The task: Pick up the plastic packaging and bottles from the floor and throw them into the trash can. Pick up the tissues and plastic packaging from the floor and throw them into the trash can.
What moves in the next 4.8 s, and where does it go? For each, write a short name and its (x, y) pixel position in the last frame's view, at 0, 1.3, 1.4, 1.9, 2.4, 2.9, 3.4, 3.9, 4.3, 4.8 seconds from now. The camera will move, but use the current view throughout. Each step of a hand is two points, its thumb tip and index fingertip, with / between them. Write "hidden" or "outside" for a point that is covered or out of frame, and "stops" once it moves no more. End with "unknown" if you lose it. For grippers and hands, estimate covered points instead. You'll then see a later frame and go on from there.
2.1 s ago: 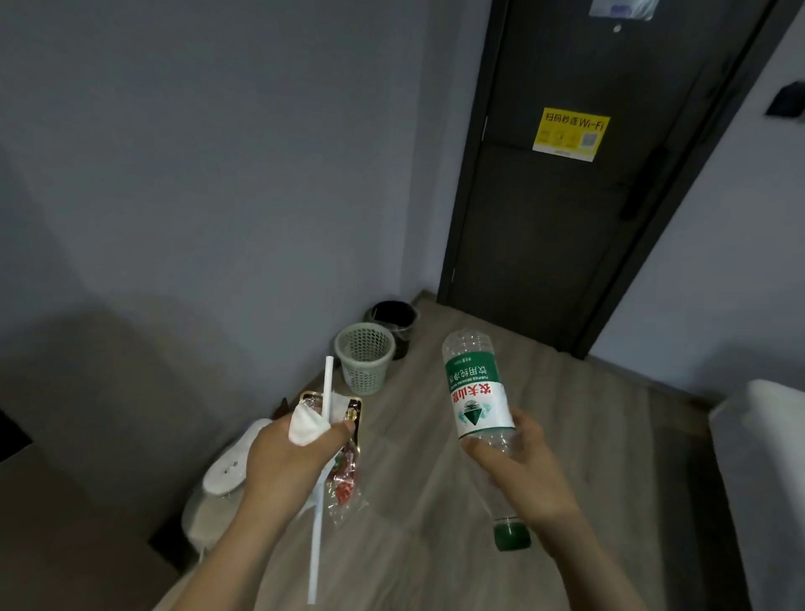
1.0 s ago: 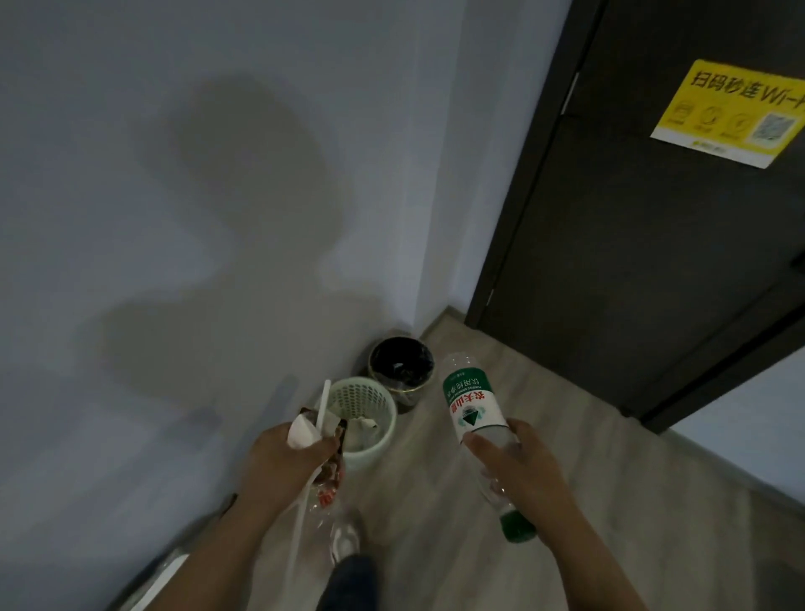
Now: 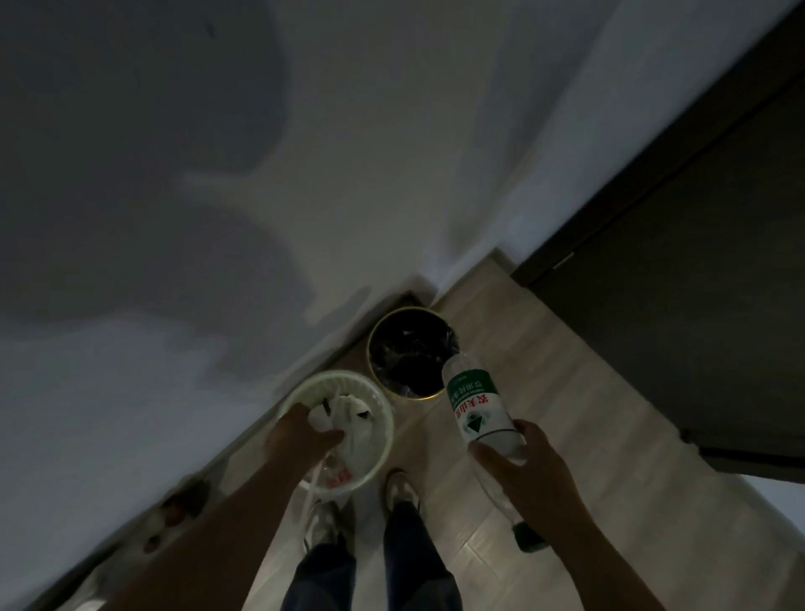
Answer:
bunch of snack wrappers, tissue and white straw: (327, 443) (356, 422) (356, 422) (356, 422) hidden hidden hidden hidden hidden hidden
clear bottle with green label and cap: (491, 443) (420, 364) (420, 364) hidden hidden hidden hidden hidden hidden hidden
left hand: (346, 432)/(308, 413) (352, 457)/(338, 437) (351, 468)/(336, 440) outside unknown
right hand: (472, 444)/(500, 419) (438, 413)/(442, 376) (433, 422)/(432, 377) outside unknown

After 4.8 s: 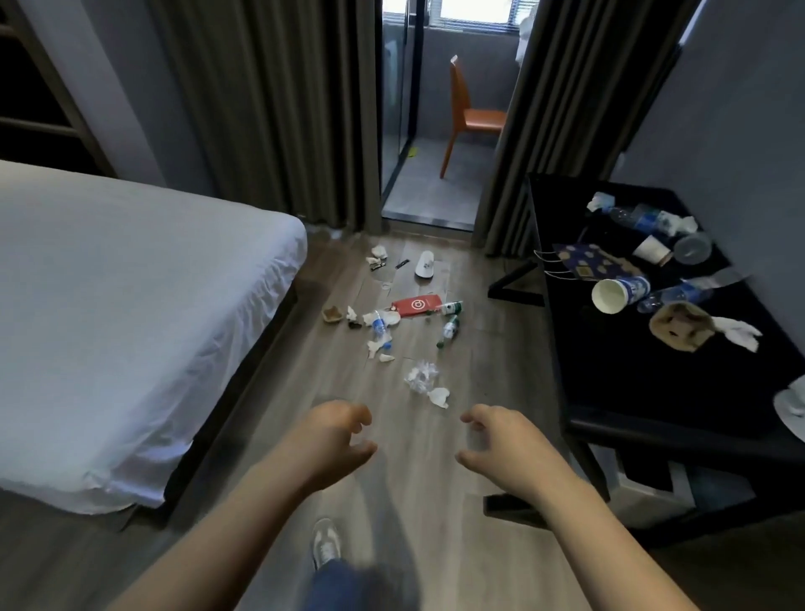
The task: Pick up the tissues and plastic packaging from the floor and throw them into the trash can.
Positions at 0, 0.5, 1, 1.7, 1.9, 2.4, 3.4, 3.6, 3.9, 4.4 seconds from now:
left hand: (381, 438)/(377, 415) (352, 289)/(352, 281) (382, 238)/(382, 236) (398, 291)/(399, 291) (400, 320)/(401, 319) (402, 359)/(405, 356) (385, 350)/(384, 340) (384, 351)/(386, 327) stops
right hand: (456, 451)/(460, 413) (401, 304)/(408, 292) (426, 252)/(435, 248) (431, 310)/(444, 312) (429, 341)/(439, 343) (423, 373)/(449, 376) (402, 367)/(422, 353) (400, 370)/(414, 353) (403, 369)/(416, 360) (408, 369)/(416, 365)

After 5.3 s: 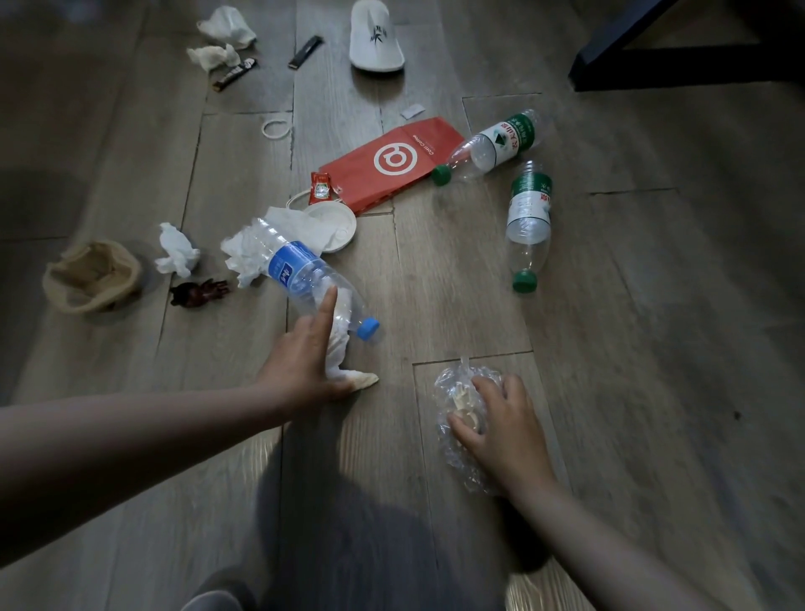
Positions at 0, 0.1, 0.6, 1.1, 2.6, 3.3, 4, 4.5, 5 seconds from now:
crumpled clear plastic packaging with white scraps: (468, 418) (467, 418) (468, 419) (468, 417) (479, 439) (589, 254) hidden hidden hidden
bunch of stained white tissues: (335, 340) (336, 342) (346, 321) (315, 302) (348, 325) (424, 210) hidden hidden hidden
clear bottle with blue label and cap: (309, 277) (312, 277) (348, 256) (350, 252) (353, 264) (353, 264) (353, 264) (353, 264) hidden
left hand: (374, 382)/(335, 279) (372, 385)/(337, 283) (344, 366)/(356, 302) (322, 340)/(308, 293) (327, 360)/(318, 343) (418, 184)/(384, 210) unknown
right hand: (450, 417)/(470, 382) (451, 418)/(469, 382) (450, 418)/(469, 383) (450, 417)/(468, 381) (467, 418)/(467, 412) (573, 224)/(576, 217) unknown

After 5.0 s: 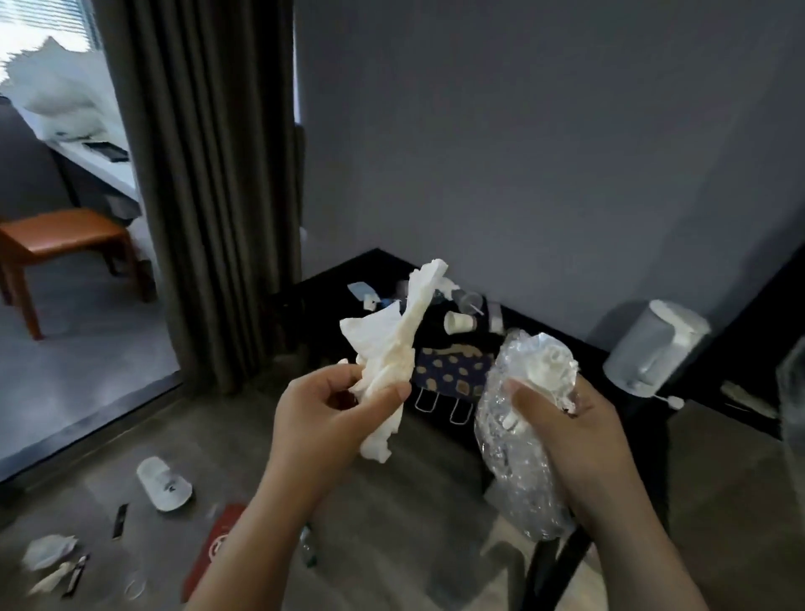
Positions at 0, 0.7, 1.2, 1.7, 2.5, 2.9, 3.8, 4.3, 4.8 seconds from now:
crumpled clear plastic packaging with white scraps: (526, 428) outside hidden hidden hidden hidden hidden hidden hidden
bunch of stained white tissues: (387, 353) outside outside outside outside hidden hidden hidden outside
left hand: (408, 382)/(389, 404) outside unknown

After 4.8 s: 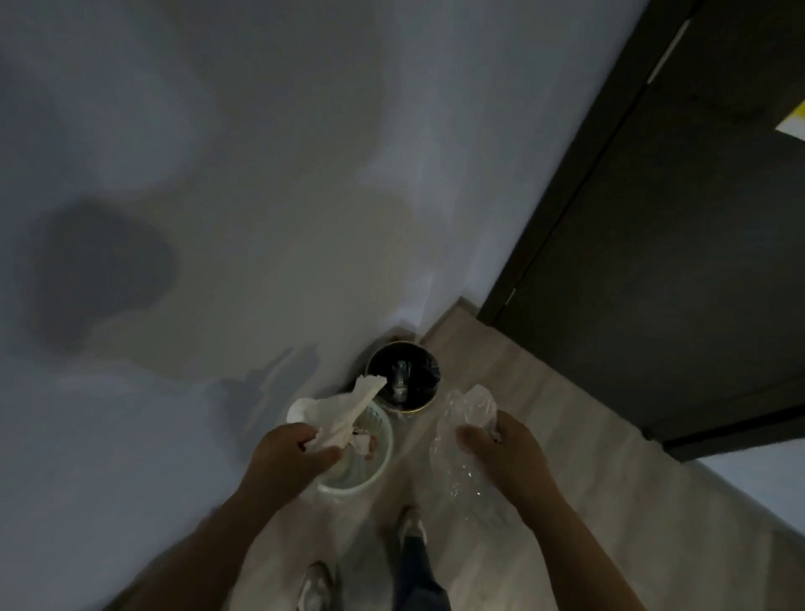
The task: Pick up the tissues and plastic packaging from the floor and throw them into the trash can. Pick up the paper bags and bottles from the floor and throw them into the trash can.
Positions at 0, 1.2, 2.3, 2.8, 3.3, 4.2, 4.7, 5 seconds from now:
crumpled clear plastic packaging with white scraps: (467, 447) (413, 467) (344, 444) (344, 444) (344, 444) hidden hidden hidden
bunch of stained white tissues: (333, 417) (346, 443) (346, 443) (346, 443) (346, 443) hidden hidden hidden
left hand: (341, 446)/(318, 458) (347, 438)/(338, 433) (304, 441)/(300, 437) (332, 475)/(322, 474) outside unknown
right hand: (462, 427)/(460, 429) (399, 415)/(403, 415) (362, 432)/(363, 420) (390, 418)/(376, 399) (363, 540)/(327, 514) unknown

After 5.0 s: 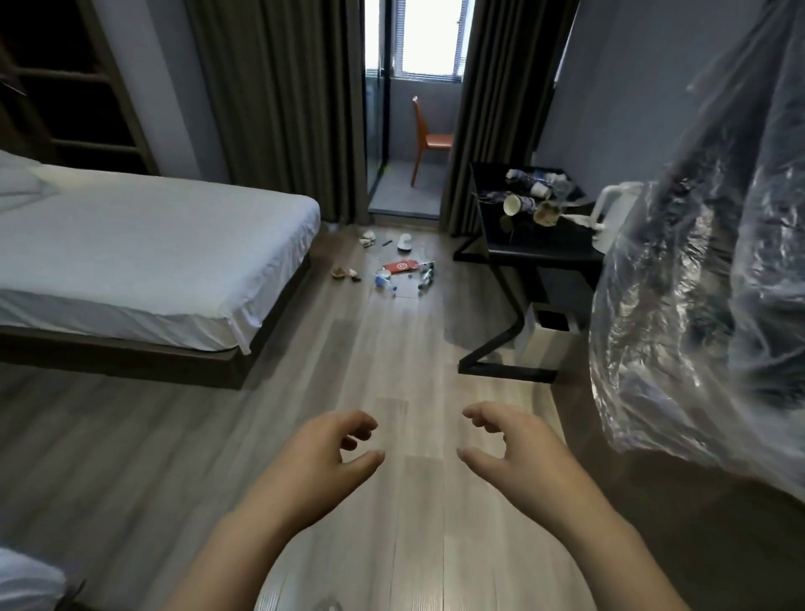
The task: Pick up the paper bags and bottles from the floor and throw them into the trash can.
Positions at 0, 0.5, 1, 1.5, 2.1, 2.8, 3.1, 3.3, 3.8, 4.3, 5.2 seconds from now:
left hand: (384, 450)/(382, 426) (335, 280)/(336, 273) (364, 210)/(362, 208) (352, 184)/(351, 183) (361, 166)/(360, 167) (364, 164)/(362, 166) (359, 175)/(359, 177) (363, 203)/(363, 205) (364, 256)/(364, 256) (356, 275)/(353, 264) (353, 280)/(354, 278)
right hand: (458, 444)/(458, 405) (386, 287)/(390, 272) (396, 209)/(398, 202) (378, 185)/(380, 181) (385, 168)/(386, 167) (388, 166)/(390, 168) (381, 181)/(384, 182) (383, 209)/(385, 209) (377, 263)/(379, 261) (376, 278)/(379, 274) (375, 280)/(378, 276)

